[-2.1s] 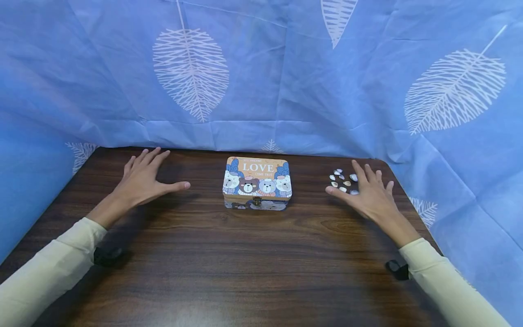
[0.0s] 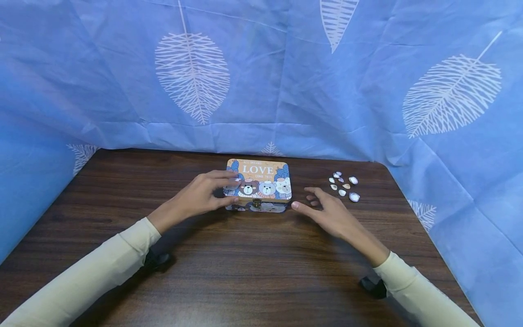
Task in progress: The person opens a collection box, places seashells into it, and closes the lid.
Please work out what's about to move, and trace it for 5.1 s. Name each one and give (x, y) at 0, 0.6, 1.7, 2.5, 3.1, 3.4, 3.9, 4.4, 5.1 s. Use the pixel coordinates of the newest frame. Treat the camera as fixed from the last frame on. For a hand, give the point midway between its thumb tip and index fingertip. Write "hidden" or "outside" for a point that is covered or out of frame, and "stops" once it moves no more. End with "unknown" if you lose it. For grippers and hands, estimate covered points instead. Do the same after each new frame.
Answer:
right hand: (304, 194) (292, 209) (269, 213) (268, 213) (270, 212) (270, 212) (269, 213) (287, 202) (297, 186)

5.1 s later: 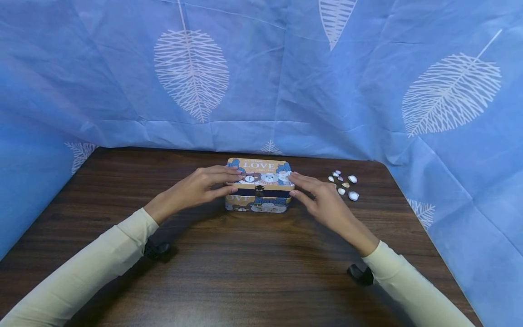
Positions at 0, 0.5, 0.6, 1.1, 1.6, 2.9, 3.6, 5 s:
left hand: (244, 185) (245, 178) (245, 177) (246, 173) (246, 161) (240, 136) (238, 139) (241, 152)
right hand: (296, 185) (299, 179) (299, 178) (298, 175) (300, 165) (306, 141) (303, 145) (296, 154)

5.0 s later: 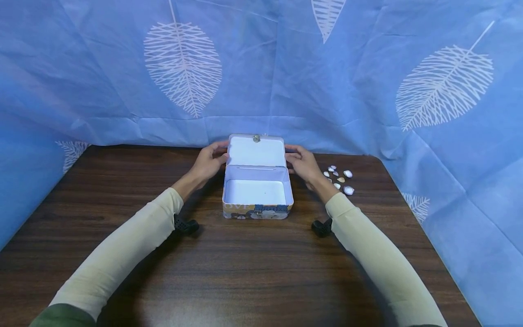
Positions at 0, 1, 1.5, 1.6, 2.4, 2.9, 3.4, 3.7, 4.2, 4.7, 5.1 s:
left hand: (235, 148) (229, 153) (230, 162) (232, 165) (235, 176) (236, 175) (236, 180) stops
right hand: (291, 150) (306, 158) (321, 162) (325, 163) (354, 164) (357, 167) (356, 172) (355, 174) (354, 173) stops

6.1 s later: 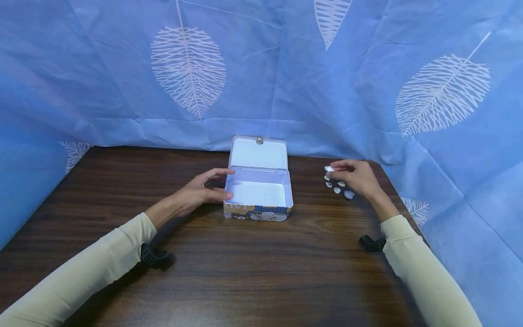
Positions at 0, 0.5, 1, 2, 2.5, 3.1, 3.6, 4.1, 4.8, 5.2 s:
white seashell: (328, 169) (316, 171) (303, 171) (277, 171) (266, 174) (259, 192) stops
right hand: (334, 169) (321, 171) (307, 172) (281, 172) (270, 176) (267, 173) (283, 172) (297, 175) (318, 174) (334, 174)

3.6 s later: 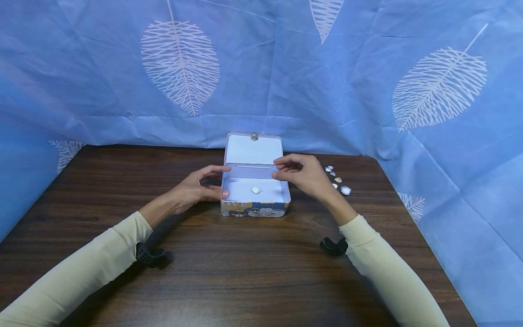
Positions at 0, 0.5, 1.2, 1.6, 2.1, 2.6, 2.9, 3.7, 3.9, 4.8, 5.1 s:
white seashell: (346, 190) (346, 190) (346, 190) (346, 190) (346, 190) (346, 190) (346, 190) (345, 190) (346, 189) (339, 175) (334, 173)
right hand: (279, 169) (293, 172) (315, 170) (330, 170) (347, 174) (353, 183) (352, 189) (351, 191) (350, 190) (345, 176) (339, 174)

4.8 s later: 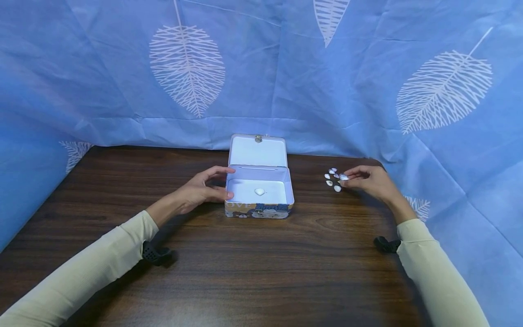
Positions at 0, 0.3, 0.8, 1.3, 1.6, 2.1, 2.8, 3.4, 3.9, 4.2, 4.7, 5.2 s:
white seashell: (343, 177) (338, 175) (323, 169) (310, 167) (301, 166) (290, 162) (270, 169) (255, 194) stops
right hand: (349, 178) (342, 176) (328, 170) (314, 170) (306, 168) (294, 164) (274, 171) (263, 176) (274, 174) (285, 172) (303, 172) (320, 175)

